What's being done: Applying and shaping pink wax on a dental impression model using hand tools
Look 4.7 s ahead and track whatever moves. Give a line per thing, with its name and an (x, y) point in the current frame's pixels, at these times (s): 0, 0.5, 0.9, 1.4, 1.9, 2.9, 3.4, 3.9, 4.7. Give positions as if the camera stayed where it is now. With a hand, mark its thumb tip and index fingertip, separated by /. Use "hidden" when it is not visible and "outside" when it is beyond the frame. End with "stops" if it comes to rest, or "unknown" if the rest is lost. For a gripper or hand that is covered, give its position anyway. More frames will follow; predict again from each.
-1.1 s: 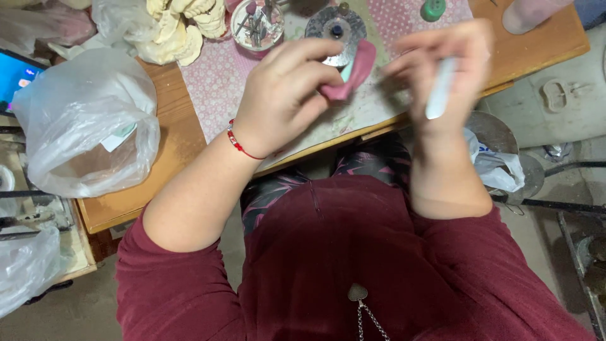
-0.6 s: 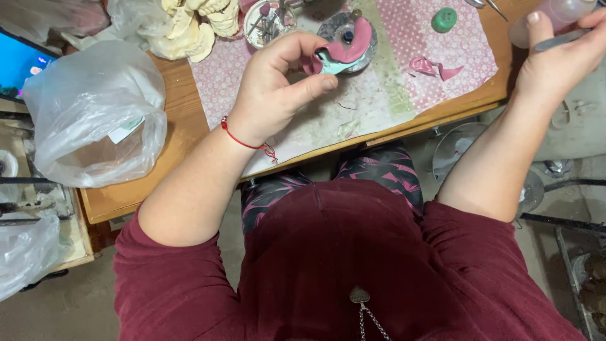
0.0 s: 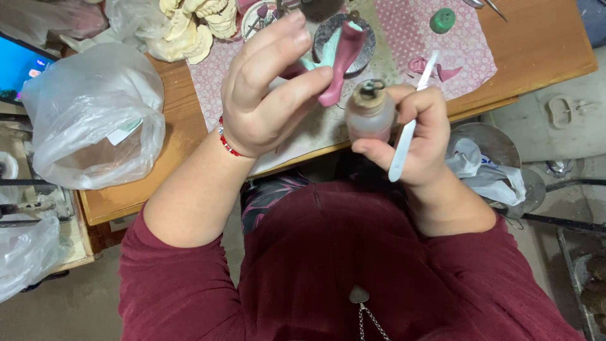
dental model covered with pink wax: (329, 59) (327, 63) (345, 59) (339, 58) (342, 74) (340, 77) (341, 76) (338, 72) (336, 67)
metal scalpel: (413, 117) (412, 117) (526, 71) (471, 101) (409, 135) (404, 138) (404, 135) (400, 137) (398, 137)
plastic alcohol torch bottle: (370, 114) (367, 113) (507, 36) (543, 22) stops
left hand: (324, 85)/(326, 71) (316, 84)/(318, 85) (338, 89)/(335, 68) (338, 84)/(333, 72) (332, 99)/(335, 82) (332, 107)/(333, 86) (332, 108)/(332, 88) (334, 97)/(328, 86) (335, 94)/(326, 82)
right hand: (361, 145)/(406, 118) (357, 140)/(404, 121) (481, 57)/(531, 58) (588, 41)/outside (384, 134)/(398, 115) (376, 128)/(394, 125) (376, 127)/(394, 124) (372, 127)/(388, 126) (369, 124)/(382, 128)

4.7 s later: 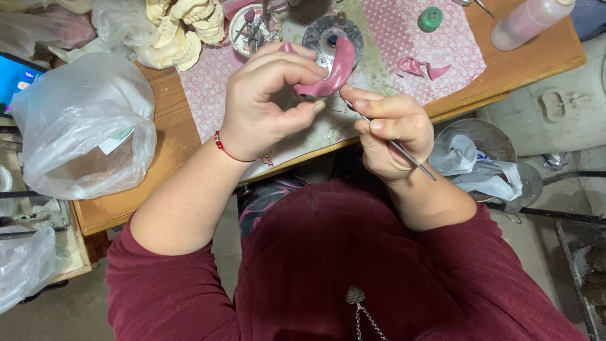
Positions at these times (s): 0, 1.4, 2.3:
dental model covered with pink wax: (326, 70) (351, 98) (307, 76)
metal scalpel: (389, 138) (409, 87) (562, 44)
left hand: (325, 97)/(316, 86) (338, 112)/(328, 52) (315, 73)/(313, 48)
right hand: (361, 126)/(373, 130) (360, 87)/(390, 73) (540, 12)/(588, 20)

